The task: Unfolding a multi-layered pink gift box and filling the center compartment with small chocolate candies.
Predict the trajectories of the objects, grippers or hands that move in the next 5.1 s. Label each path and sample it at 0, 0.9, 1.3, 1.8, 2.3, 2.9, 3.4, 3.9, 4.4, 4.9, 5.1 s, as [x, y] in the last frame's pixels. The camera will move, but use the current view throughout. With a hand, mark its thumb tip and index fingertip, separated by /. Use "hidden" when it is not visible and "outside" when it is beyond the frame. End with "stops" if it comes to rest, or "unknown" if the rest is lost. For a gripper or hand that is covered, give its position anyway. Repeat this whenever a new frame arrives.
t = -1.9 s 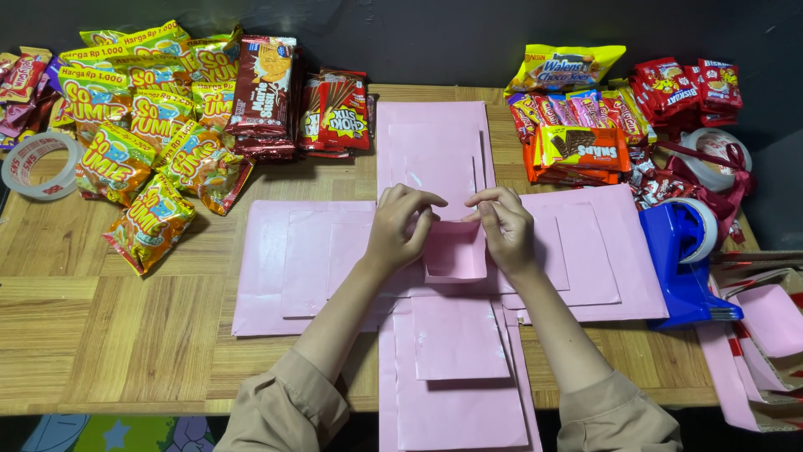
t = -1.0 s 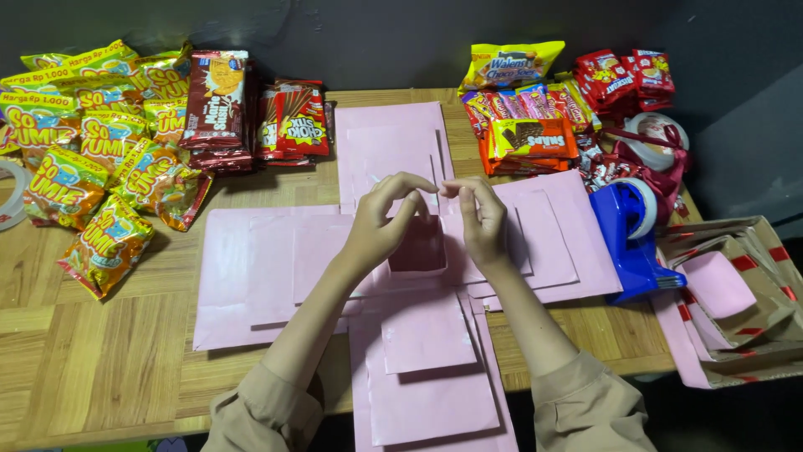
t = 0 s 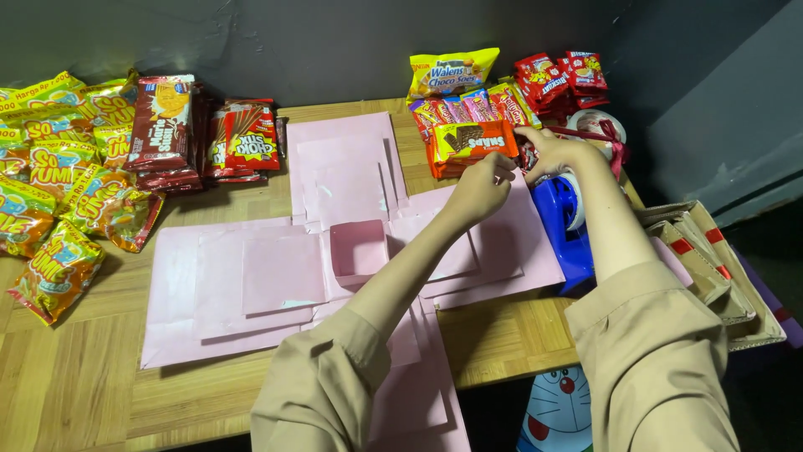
handful of red-wrapped candies: [529, 156] [541, 143] [484, 135] [355, 205] [309, 193] [307, 200] [297, 199] stops
small red-and-white candy: hidden hidden hidden hidden hidden [313, 168] [324, 186] [325, 247] [328, 256] [313, 255] [313, 255]
left hand: [505, 183]/[510, 169] [495, 182]/[502, 169] [434, 162]/[443, 147] [323, 182]/[332, 170] [283, 159]/[312, 154] [282, 180]/[304, 160] [270, 182]/[290, 162] [268, 182]/[289, 160] [269, 184]/[289, 162] [275, 179]/[292, 158] [280, 182]/[296, 159]
right hand: [523, 188]/[515, 132] [534, 151]/[529, 130] [485, 150]/[470, 130] [354, 213]/[334, 198] [305, 207]/[281, 193] [287, 182]/[308, 157] [320, 192]/[310, 184] [333, 240]/[326, 236] [339, 253]/[344, 252] [307, 214]/[303, 209] [312, 226]/[301, 208]

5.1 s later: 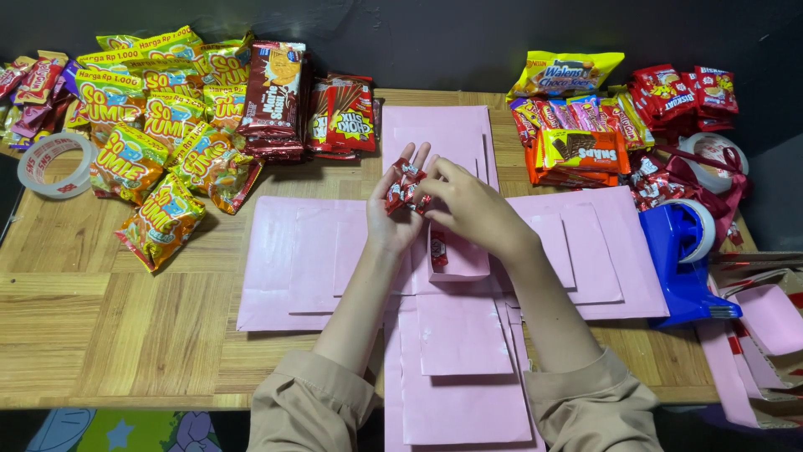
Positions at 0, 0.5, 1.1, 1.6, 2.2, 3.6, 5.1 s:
small red-and-white candy: [423, 201] [450, 224] [453, 248] [452, 253] [452, 253] [452, 253] hidden
small red-and-white candy: hidden hidden hidden hidden hidden [422, 174] [452, 244]
left hand: [391, 168]/[407, 145] [383, 169]/[402, 150] [381, 167]/[402, 148] [386, 167]/[409, 148] [391, 168]/[415, 148] [404, 165]/[424, 139] [396, 163]/[413, 137]
right hand: [431, 221]/[423, 200] [448, 207]/[451, 206] [456, 236]/[458, 233] [450, 225]/[446, 220] [452, 197]/[451, 193] [426, 194]/[428, 175] [448, 233]/[451, 231]

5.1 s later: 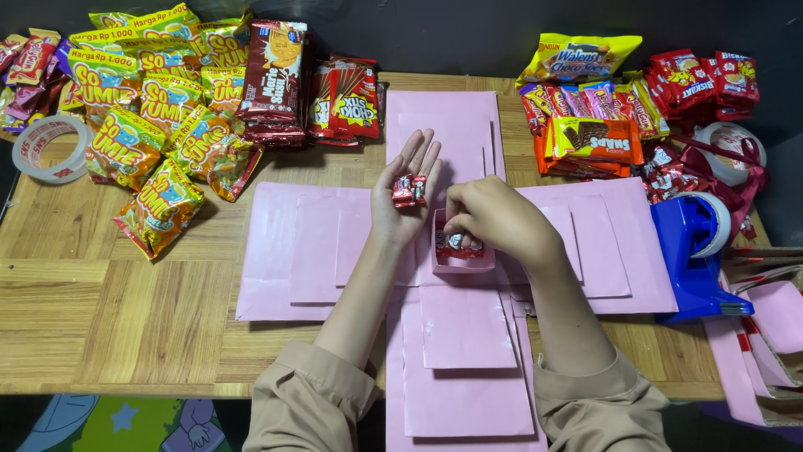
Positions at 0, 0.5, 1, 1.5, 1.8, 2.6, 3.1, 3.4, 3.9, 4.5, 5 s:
small red-and-white candy: [454, 241] [445, 251] [445, 256] [445, 256] [445, 256] hidden hidden hidden hidden hidden hidden
small red-and-white candy: hidden hidden hidden [434, 186] [466, 248] [461, 254] stops
small red-and-white candy: hidden hidden hidden hidden hidden hidden [425, 189] [434, 177] [454, 161] [470, 218] [467, 220]
left hand: [399, 158]/[417, 131] [399, 159]/[416, 132] [395, 154]/[419, 129] [382, 153]/[412, 132] [385, 152]/[411, 131] [390, 149]/[431, 127] [389, 151]/[437, 128] [398, 150]/[439, 129] [445, 170]/[451, 141] [426, 155]/[436, 128] [425, 154]/[436, 128]
right hand: [450, 229]/[454, 227] [453, 236]/[453, 233] [443, 212]/[443, 198] [444, 183]/[440, 180] [469, 234]/[469, 233] [425, 209]/[421, 183] [430, 213]/[426, 181] [449, 171]/[444, 170] [452, 169]/[452, 152] [477, 210]/[476, 208] [475, 210]/[471, 211]

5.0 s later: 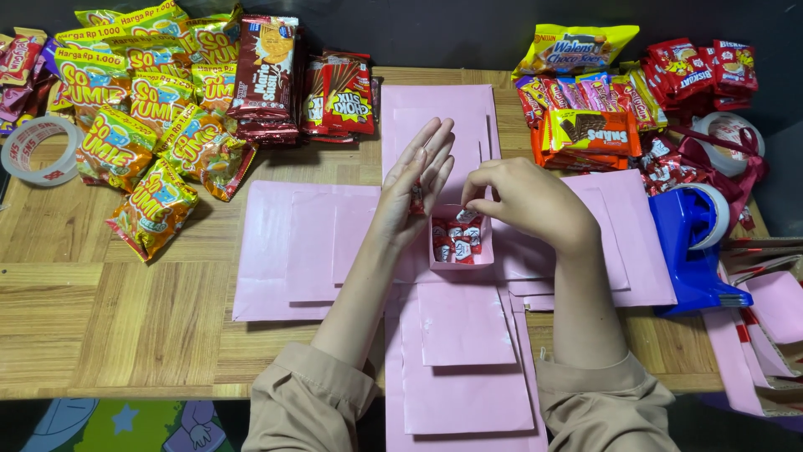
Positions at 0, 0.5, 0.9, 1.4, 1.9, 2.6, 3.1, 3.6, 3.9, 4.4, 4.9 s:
handful of red-wrapped candies: hidden hidden hidden hidden hidden hidden [668, 163] [641, 164] [663, 165] [622, 186] [467, 194]
small red-and-white candy: [467, 216] [475, 249] [475, 249] [475, 249] hidden hidden hidden hidden hidden hidden hidden
left hand: [423, 148]/[435, 121] [420, 146]/[440, 121] [393, 144]/[446, 123] [370, 140]/[405, 120] [372, 144]/[398, 125] [475, 151]/[500, 127] [683, 189]/[706, 160] [668, 179]/[687, 154] [655, 177]/[675, 150] [550, 167]/[574, 175] [450, 161]/[479, 158]
right hand: [475, 206]/[471, 206] [477, 222]/[469, 223] [434, 197]/[435, 181] [459, 224]/[453, 218] [448, 243]/[448, 226] [480, 220]/[482, 219] [676, 159]/[674, 137] [628, 190]/[625, 159] [651, 183]/[651, 159] [646, 200]/[596, 165] [508, 212]/[475, 166]

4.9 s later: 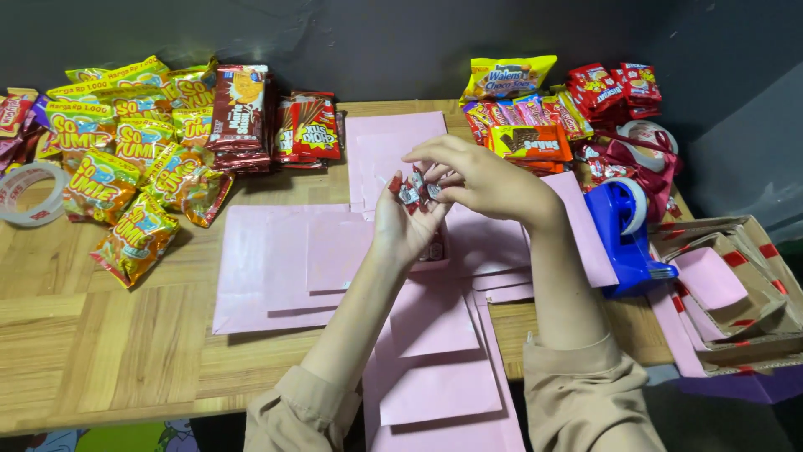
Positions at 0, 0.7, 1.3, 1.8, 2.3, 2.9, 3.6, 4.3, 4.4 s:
handful of red-wrapped candies: [413, 191] [350, 183] [351, 187] [352, 183] [377, 202] [366, 200] [364, 200] [339, 201] [341, 201]
small red-and-white candy: hidden [419, 180] [393, 226] [393, 229] hidden hidden hidden hidden hidden
small red-and-white candy: hidden hidden hidden hidden [377, 163] [397, 172] [407, 235] hidden hidden
small red-and-white candy: hidden hidden hidden hidden [370, 216] [375, 261] [375, 261] [356, 260] [372, 217]
left hand: [400, 168]/[424, 164] [341, 168]/[364, 153] [341, 168]/[368, 157] [344, 165]/[371, 150] [370, 186]/[372, 164] [339, 171]/[355, 154] [335, 174]/[350, 156] [301, 173]/[311, 155] [303, 172]/[314, 156]
right hand: [443, 198]/[411, 161] [432, 182]/[408, 168] [406, 210]/[387, 208] [406, 206]/[403, 209] [386, 178]/[376, 150] [401, 182]/[397, 172] [403, 216]/[395, 217] [371, 274]/[352, 255] [376, 231]/[360, 218]

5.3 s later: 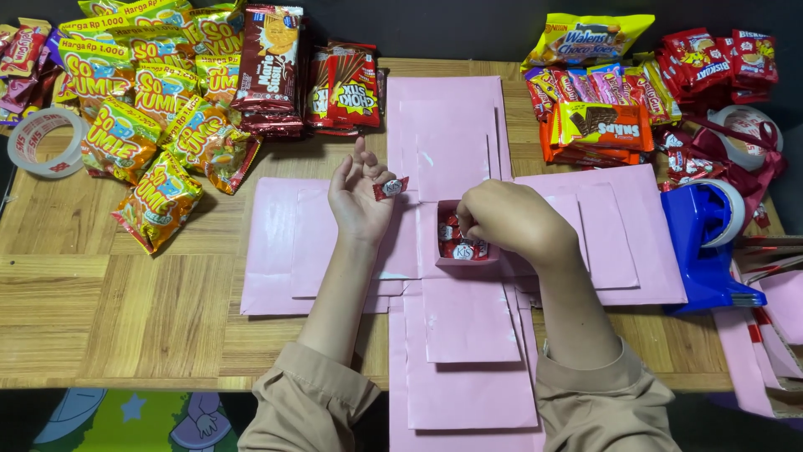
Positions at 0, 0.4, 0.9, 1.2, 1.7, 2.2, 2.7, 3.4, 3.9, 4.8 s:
handful of red-wrapped candies: [390, 187] [392, 188] [392, 187] [392, 187] [411, 205] [448, 191] [455, 228] hidden hidden hidden
left hand: [346, 157]/[357, 139] [347, 158]/[358, 140] [346, 158]/[357, 140] [346, 159]/[357, 139] [364, 159]/[386, 139] [366, 160]/[389, 142] [366, 160]/[386, 142] [453, 162]/[474, 143] [674, 183]/[710, 163] [695, 173]/[718, 159]
right hand: [472, 235]/[473, 230] [475, 238]/[478, 234] [458, 240]/[458, 222] [462, 231]/[451, 212] [439, 204]/[439, 186] [469, 192]/[463, 182] [454, 214]/[443, 193] [468, 220]/[465, 209] [748, 105]/[740, 92] [647, 186]/[658, 141]

